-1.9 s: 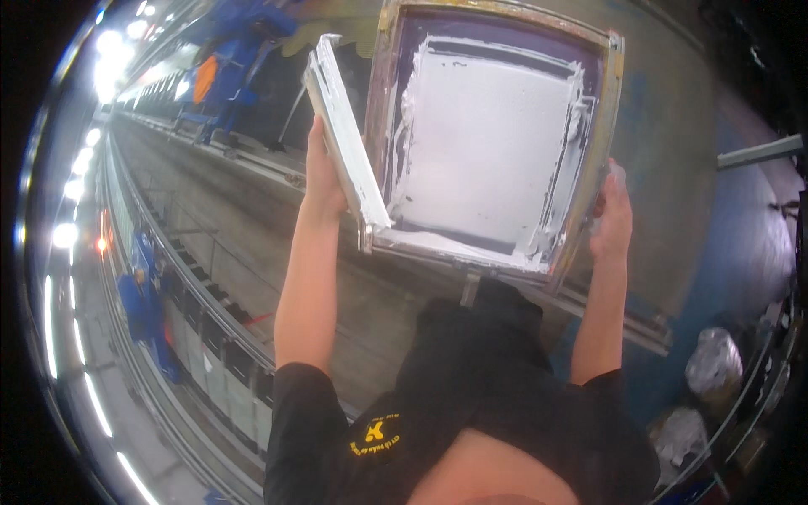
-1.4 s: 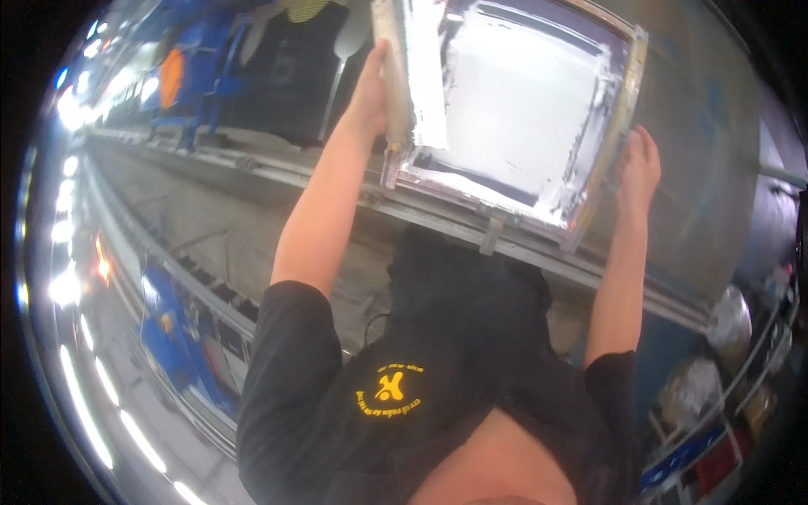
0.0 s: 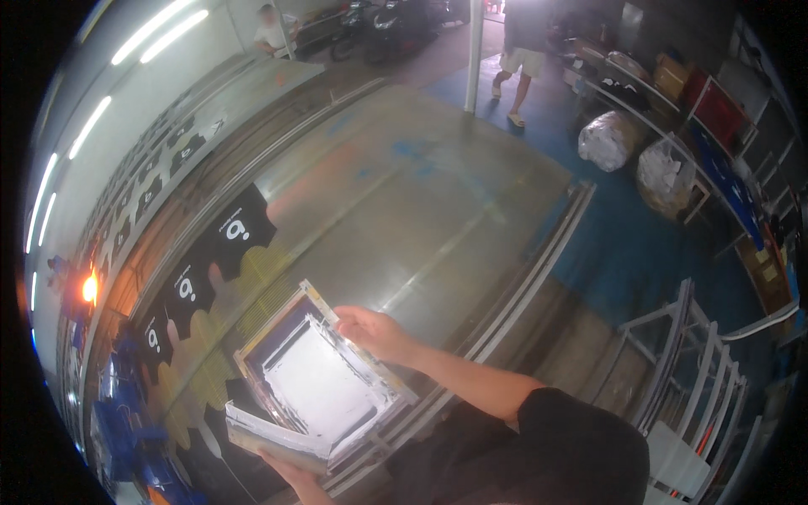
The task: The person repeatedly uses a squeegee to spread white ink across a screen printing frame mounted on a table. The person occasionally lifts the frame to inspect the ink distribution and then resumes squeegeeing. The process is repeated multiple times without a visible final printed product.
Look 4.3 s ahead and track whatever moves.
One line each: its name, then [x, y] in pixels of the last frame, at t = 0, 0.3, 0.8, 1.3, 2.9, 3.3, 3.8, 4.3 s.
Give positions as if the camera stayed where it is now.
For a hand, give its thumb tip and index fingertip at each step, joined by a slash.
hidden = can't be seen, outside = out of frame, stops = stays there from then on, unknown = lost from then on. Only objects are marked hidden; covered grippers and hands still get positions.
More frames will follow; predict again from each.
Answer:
screen printing frame: [323, 376] [322, 385] [321, 359] [312, 385] [326, 383] [302, 375] stops
wooden-handled squeegee: [276, 437] [275, 434] [273, 379] [329, 397] [287, 342] [289, 330] [313, 367] [345, 412]
left hand: [256, 452]/[268, 434] [258, 446]/[271, 429] [268, 382]/[276, 378] [338, 405]/[317, 405] [282, 355]/[272, 355] [285, 345]/[273, 346] [309, 377]/[296, 380] [337, 424]/[330, 423]
right hand: [345, 338]/[338, 314] [690, 470]/outside [699, 380]/[585, 395] [343, 397]/[334, 380] [366, 316]/[374, 315] [328, 308]/[339, 292] [324, 364]/[324, 352] [359, 401]/[356, 396]

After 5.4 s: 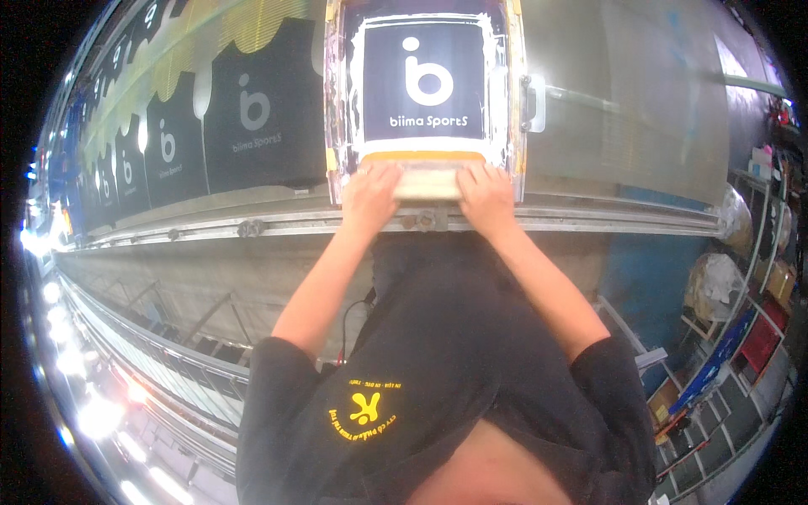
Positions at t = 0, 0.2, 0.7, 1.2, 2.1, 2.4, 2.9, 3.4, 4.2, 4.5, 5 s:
screen printing frame: [427, 88] [427, 88] [427, 88] [427, 88] [427, 88] [422, 65] [419, 61] [307, 47] [397, 224] stops
wooden-handled squeegee: [427, 181] [428, 192] [432, 12] [435, 146] [438, 6] [434, 2] [424, 143] [282, 121] [184, 32] [60, 270] outside
left hand: [389, 187]/[398, 170] [390, 202]/[396, 186] [416, 24]/[394, 16] [414, 154]/[397, 147] [416, 15]/[400, 8] [409, 14]/[410, 4] [390, 159]/[407, 136] [253, 138]/[262, 116] [157, 68]/[162, 48] [77, 287]/[64, 236] outside
right hand: [465, 188]/[462, 181] [467, 201]/[468, 194] [450, 20]/[471, 12] [463, 151]/[473, 143] [541, 55]/[545, 61] [531, 49]/[532, 58] [535, 26]/[536, 31] [379, 14]/[385, 16] [328, 66]/[375, 57] [88, 352]/[78, 280] outside

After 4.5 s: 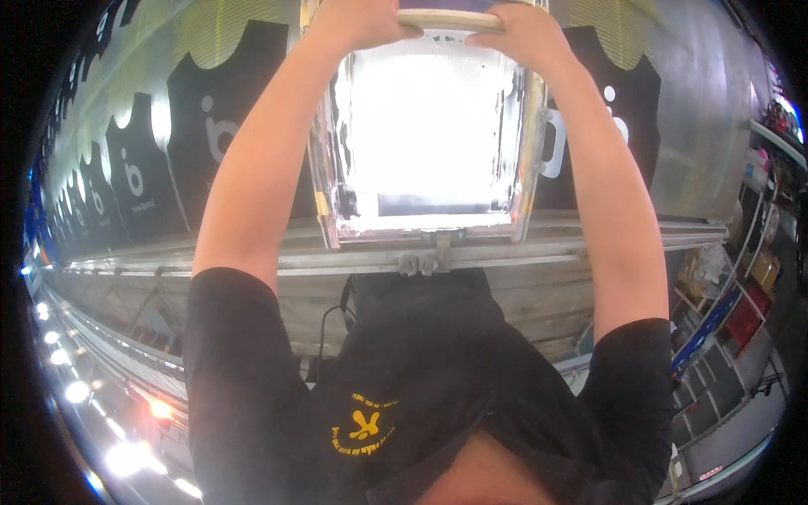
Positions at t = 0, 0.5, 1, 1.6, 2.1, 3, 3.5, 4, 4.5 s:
screen printing frame: [427, 124] [427, 124] [427, 124] [427, 124] [427, 124] [427, 124] [427, 124] [427, 124] [374, 109]
wooden-handled squeegee: [444, 20] [500, 388] [503, 306] [470, 288] [475, 335] [449, 249] [413, 214] [410, 101] [380, 72]
left hand: [408, 33]/[377, 22] [471, 397]/[467, 389] [484, 324]/[453, 314] [445, 300]/[434, 289] [446, 347]/[443, 336] [428, 261]/[419, 249] [408, 232]/[379, 220] [395, 114]/[370, 100] [355, 87]/[367, 71]
right hand: [474, 33]/[495, 26] [525, 382]/[529, 381] [525, 313]/[539, 297] [494, 290]/[498, 281] [504, 335]/[502, 330] [476, 248]/[480, 247] [423, 231]/[444, 211] [517, 116]/[517, 130] [465, 82]/[470, 89]

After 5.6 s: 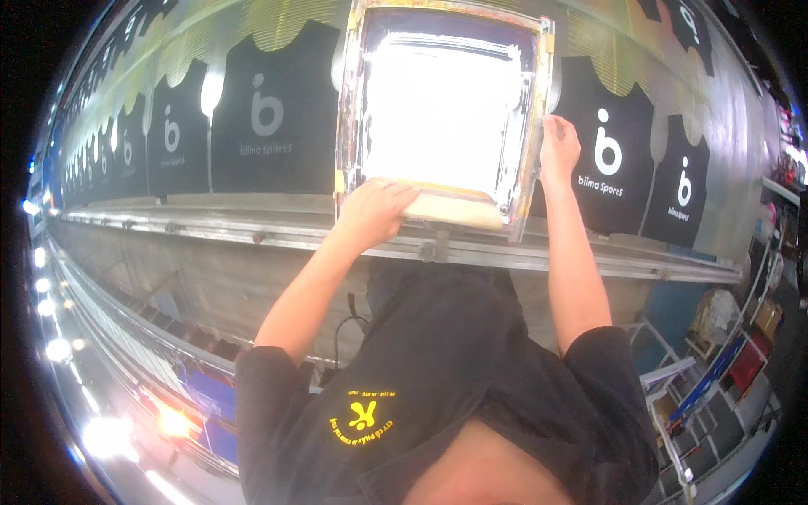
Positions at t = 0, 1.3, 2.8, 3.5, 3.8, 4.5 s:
screen printing frame: [442, 116] [437, 87] stops
wooden-handled squeegee: [442, 206] [439, 163] [432, 186] [451, 44] [440, 142] [455, 90]
left hand: [394, 213]/[413, 189] [405, 160]/[410, 149] [393, 193]/[399, 174] [431, 49]/[411, 43] [412, 137]/[409, 132] [438, 102]/[417, 84]
right hand: [548, 118]/[550, 118] [467, 174]/[472, 162] [465, 204]/[465, 188] [468, 56]/[487, 51] [465, 149]/[475, 142] [515, 70]/[523, 85]

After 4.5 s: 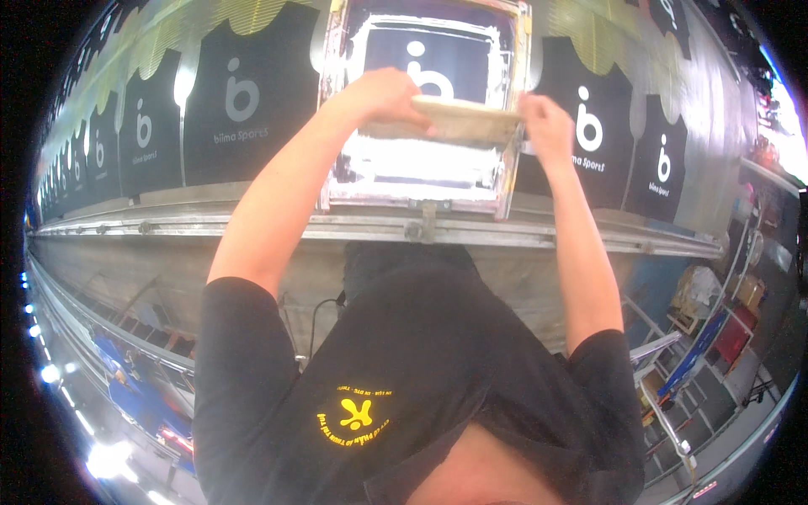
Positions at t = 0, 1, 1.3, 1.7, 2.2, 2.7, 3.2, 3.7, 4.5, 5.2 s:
screen printing frame: [425, 98] [420, 93] [348, 80] [237, 91] [231, 102] stops
wooden-handled squeegee: [448, 120] [422, 180] [348, 165] [233, 166] [262, 25] [255, 65] [239, 152] [259, 28] [243, 194] [254, 74]
left hand: [430, 137]/[404, 110] [385, 195]/[405, 169] [310, 174]/[322, 151] [203, 179]/[214, 155] [239, 39]/[236, 36] [235, 76]/[232, 72] [223, 159]/[219, 153] [242, 45]/[229, 43] [222, 201]/[216, 192] [233, 88]/[228, 80]
right hand: [518, 97]/[522, 111] [541, 69]/[537, 73] [471, 54]/[472, 57] [336, 64]/[345, 66] [331, 54]/[355, 58] [266, 71]/[281, 56] [255, 154]/[262, 143] [267, 36]/[287, 25] [266, 197]/[265, 184] [269, 81]/[285, 70]

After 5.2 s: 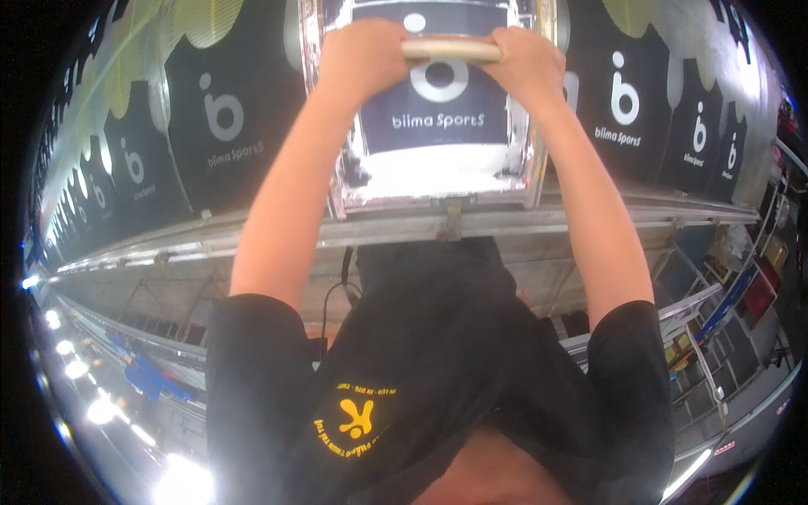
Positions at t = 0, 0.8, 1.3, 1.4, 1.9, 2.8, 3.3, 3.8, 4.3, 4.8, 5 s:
screen printing frame: [433, 91] [433, 91] [437, 76] [435, 74] [423, 107] [229, 132] [190, 153] stops
wooden-handled squeegee: [448, 49] [438, 130] outside outside [438, 189] [216, 121] [207, 55] [242, 167] [208, 90] [232, 111] [248, 188]
left hand: [419, 63]/[397, 50] [423, 154]/[393, 128] [415, 1]/outside [407, 14]/outside [400, 207]/[418, 183] [195, 137]/[200, 122] [198, 73]/[187, 70] [222, 177]/[213, 167] [194, 117]/[188, 110] [212, 133]/[202, 123] [224, 199]/[221, 183]
right hand: [473, 64]/[492, 54] [461, 134]/[484, 121] [566, 70]/[563, 80] [566, 66]/[562, 76] [585, 43]/[579, 44] [324, 85]/[341, 80] [220, 47]/[244, 13] [264, 166]/[268, 151] [224, 98]/[246, 76] [246, 120]/[268, 96] [270, 187]/[270, 175]

